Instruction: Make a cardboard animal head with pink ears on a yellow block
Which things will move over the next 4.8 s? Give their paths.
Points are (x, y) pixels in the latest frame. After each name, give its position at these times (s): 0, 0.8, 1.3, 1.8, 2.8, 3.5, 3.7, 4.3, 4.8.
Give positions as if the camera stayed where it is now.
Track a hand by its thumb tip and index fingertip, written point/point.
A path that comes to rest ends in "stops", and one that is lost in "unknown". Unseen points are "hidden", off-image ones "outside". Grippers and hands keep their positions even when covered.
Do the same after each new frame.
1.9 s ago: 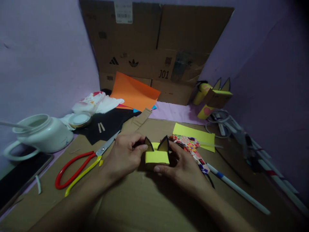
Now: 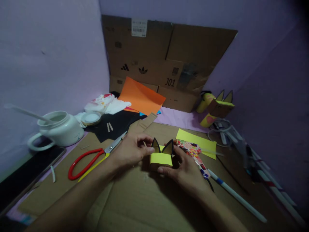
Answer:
cardboard animal head with yellow top and pointed ears: (161, 160) (160, 162) (160, 162) (161, 162) (161, 162) (161, 162) (161, 162) (162, 159) (247, 131)
left hand: (153, 150)/(156, 149) (155, 149)/(156, 155) (155, 149)/(156, 155) (156, 150)/(156, 155) (141, 144)/(142, 144) (155, 151)/(156, 150) (155, 150)/(156, 153) (145, 164)/(149, 140) (163, 158)/(162, 163)
right hand: (158, 168)/(160, 150) (168, 150)/(166, 152) (167, 150)/(166, 155) (169, 148)/(166, 151) (177, 151)/(174, 142) (172, 153)/(170, 145) (172, 152)/(170, 151) (162, 165)/(164, 142) (246, 138)/(258, 123)

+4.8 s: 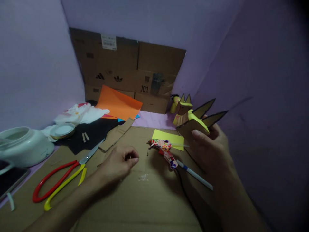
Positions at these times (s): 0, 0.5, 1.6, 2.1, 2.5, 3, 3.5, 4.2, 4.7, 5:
cardboard animal head with yellow top and pointed ears: (192, 126) (201, 128) (163, 145) (141, 168) (139, 167) (148, 175) (146, 173) (140, 168) stops
left hand: (136, 158)/(137, 162) (145, 150)/(147, 154) unknown
right hand: (190, 131)/(198, 119) (200, 131)/(204, 125) (166, 154)/(164, 136) (138, 182)/(142, 154) (141, 180)/(142, 154) (149, 170)/(147, 160) (147, 169)/(144, 164) (148, 169)/(148, 151) (150, 154)/(150, 153) (149, 155)/(149, 157)

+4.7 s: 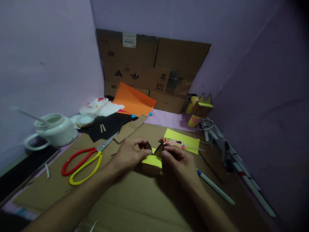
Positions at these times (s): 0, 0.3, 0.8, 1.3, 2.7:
right hand: (162, 151)/(161, 151) (160, 152)/(160, 154) (160, 151)/(160, 155) (150, 165)/(156, 144) (150, 163)/(152, 149)

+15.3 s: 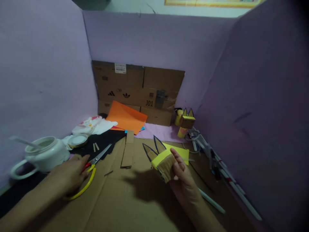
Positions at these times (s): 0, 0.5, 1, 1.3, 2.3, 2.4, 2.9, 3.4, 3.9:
cardboard animal head with yellow top and pointed ears: (164, 164) (152, 166) (151, 169) (154, 167) (151, 169) (146, 176) (143, 180) (144, 178) (141, 174)
left hand: (89, 167)/(93, 159) (154, 180)/(152, 158) unknown
right hand: (174, 162)/(172, 150) (160, 175)/(163, 156) (154, 176)/(156, 156) (154, 173)/(159, 155) (152, 177)/(159, 154) (147, 185)/(153, 158) (145, 191)/(147, 165) (147, 182)/(147, 164) (174, 155)/(177, 149)

